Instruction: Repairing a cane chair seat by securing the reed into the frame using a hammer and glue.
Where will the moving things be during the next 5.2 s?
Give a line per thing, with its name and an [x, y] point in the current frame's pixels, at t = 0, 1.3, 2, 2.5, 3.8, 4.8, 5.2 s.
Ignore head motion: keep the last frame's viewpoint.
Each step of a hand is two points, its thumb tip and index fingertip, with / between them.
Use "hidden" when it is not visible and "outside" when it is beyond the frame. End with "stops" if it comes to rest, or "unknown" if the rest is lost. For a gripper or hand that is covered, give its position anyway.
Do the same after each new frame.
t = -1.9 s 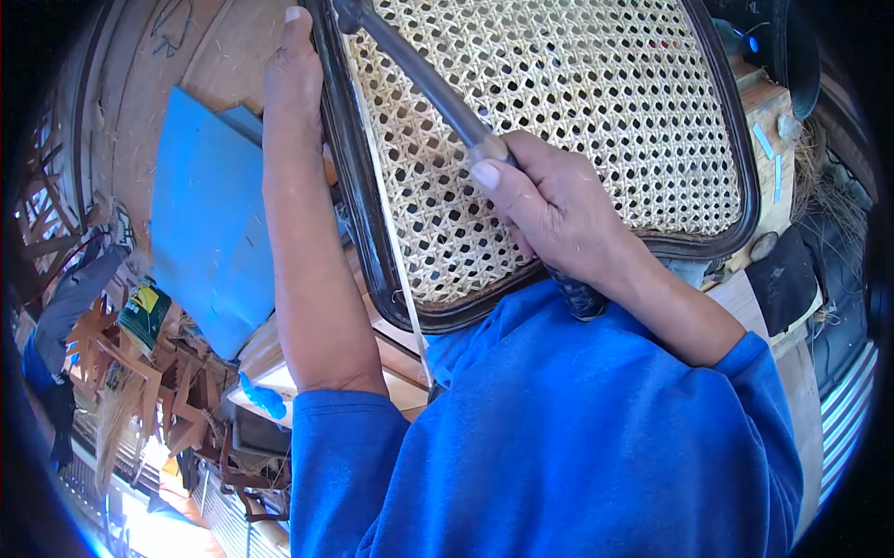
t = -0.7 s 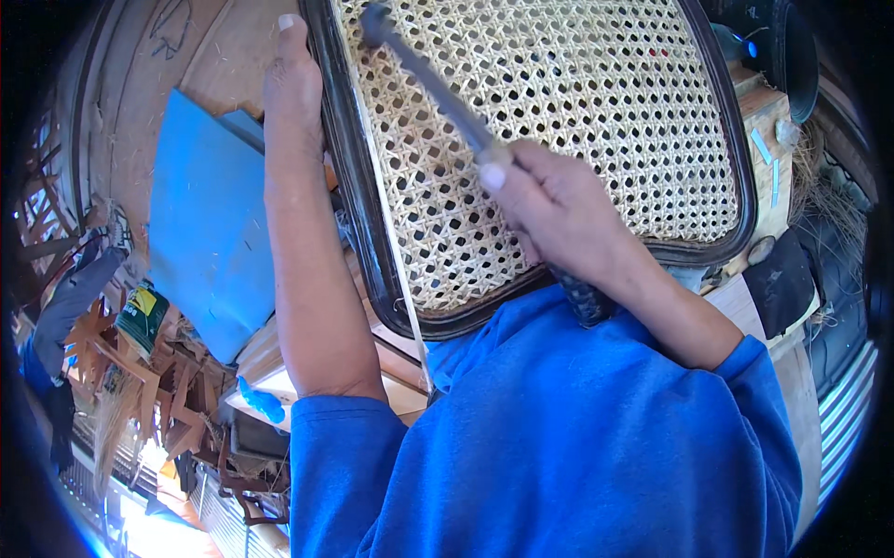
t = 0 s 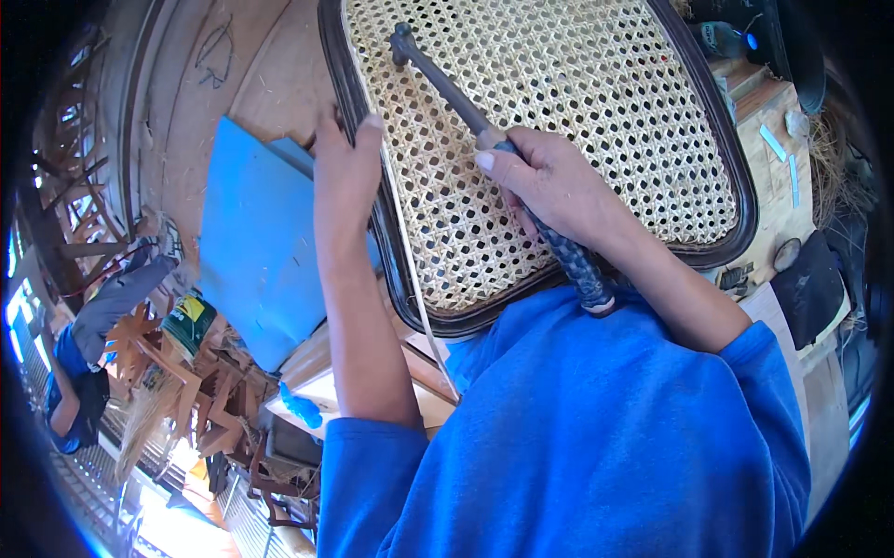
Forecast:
hammer with patterned grip: [500, 151] [502, 147] [502, 149] [538, 144] [715, 146] [748, 251] [748, 251]
long pale reed strip: [400, 223] [389, 223] [389, 237] [405, 272] [370, 289] [407, 286] [420, 325]
left hand: [368, 118]/[333, 105] [345, 48]/[336, 56] [347, 64]/[332, 71] [347, 117]/[346, 118] [360, 318]/[365, 287] [426, 338]/[418, 328] [449, 389]/[449, 379]
right hand: [478, 160]/[489, 176] [483, 148]/[498, 176] [476, 146]/[489, 175] [505, 146]/[530, 174] [708, 165]/[694, 159] [768, 195]/[767, 173] [418, 311]/[405, 290]

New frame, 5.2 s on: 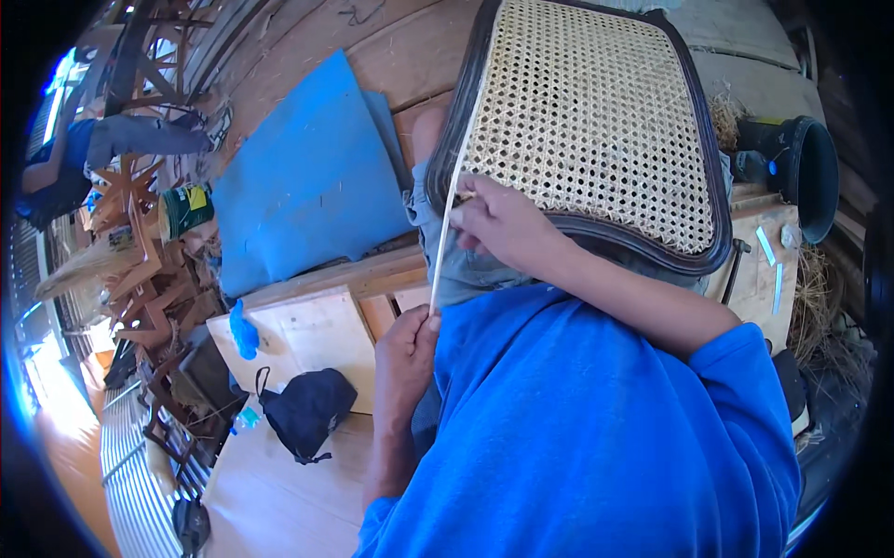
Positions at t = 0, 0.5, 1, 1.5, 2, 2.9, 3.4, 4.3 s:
dark wooden chair with woven cane: [587, 114] [587, 114] [587, 114] [587, 114] [589, 118] [629, 140] [624, 148] [623, 157]
long pale reed strip: [443, 244] [419, 278] [356, 320] [500, 307] [512, 244] [513, 226] [512, 210] [513, 238]
left hand: [435, 316]/[436, 312] [406, 420]/[406, 391] [368, 381]/[393, 376] [554, 394]/[574, 357] [417, 145]/[430, 135] [523, 88]/[518, 111] [529, 127]/[510, 141] [523, 180]/[506, 175]
right hand: [463, 210]/[455, 199] [421, 180]/[419, 184] [435, 417]/[449, 391] [646, 398]/[634, 362] [648, 266]/[647, 238] [551, 281]/[536, 227] [526, 242]/[527, 206] [545, 269]/[526, 240]

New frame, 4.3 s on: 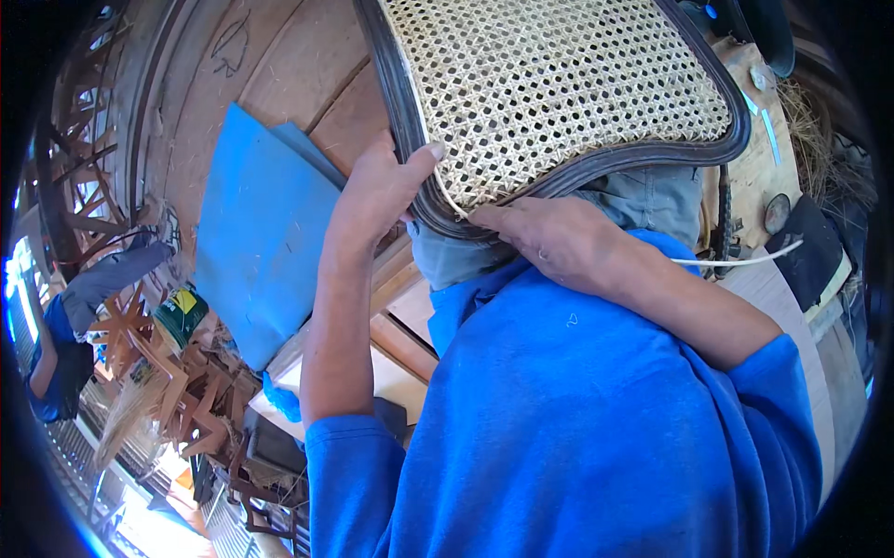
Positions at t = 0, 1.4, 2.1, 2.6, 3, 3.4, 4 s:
dark wooden chair with woven cane: [545, 70] [515, 50] [515, 50] [525, 30] [534, 35] stops
long pale reed strip: [464, 215] [335, 119] [350, 266] [357, 279] [383, 273] [237, 260] [163, 222]
red glue bottle: hidden [775, 69] [708, 9] outside hidden outside outside
left hand: [441, 153]/[426, 153] [294, 130]/[290, 113] [329, 219]/[324, 209] [404, 203]/[357, 183] [394, 204]/[326, 183] [253, 482]/[205, 367] unknown
right hand: [510, 237]/[475, 214] [777, 91]/[766, 79] [633, 60]/[638, 60] outside unknown

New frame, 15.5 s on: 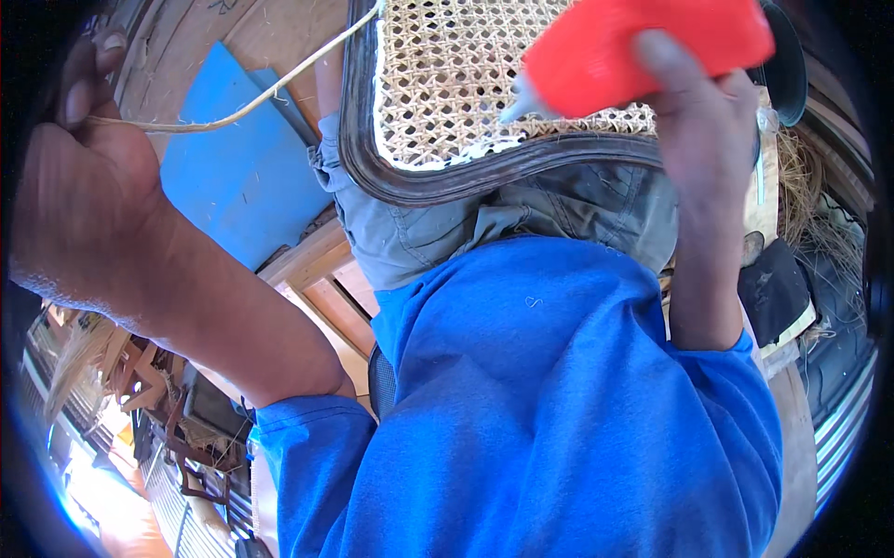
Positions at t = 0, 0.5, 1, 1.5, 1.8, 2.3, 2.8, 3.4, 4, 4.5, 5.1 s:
hammer with patterned grip: hidden hidden [699, 209] [699, 209] [699, 209] [699, 209] [699, 209] [693, 199] [701, 200] [704, 204] [768, 186]
dark wooden chair with woven cane: [510, 42] [510, 42] [510, 42] [510, 42] [510, 42] [492, 38] [455, 38] [453, 20] stops
long pale reed strip: hidden [211, 26] outside [288, 94] [299, 81] [299, 81] [299, 81] [197, 184] [277, 239] [286, 217] [303, 208]
red glue bottle: [636, 50] [740, 30] outside [743, 5] [687, 27] [669, 56] [652, 79] [648, 46] stops
right hand: [663, 47]/[645, 11] [779, 52]/[747, 23] outside unknown

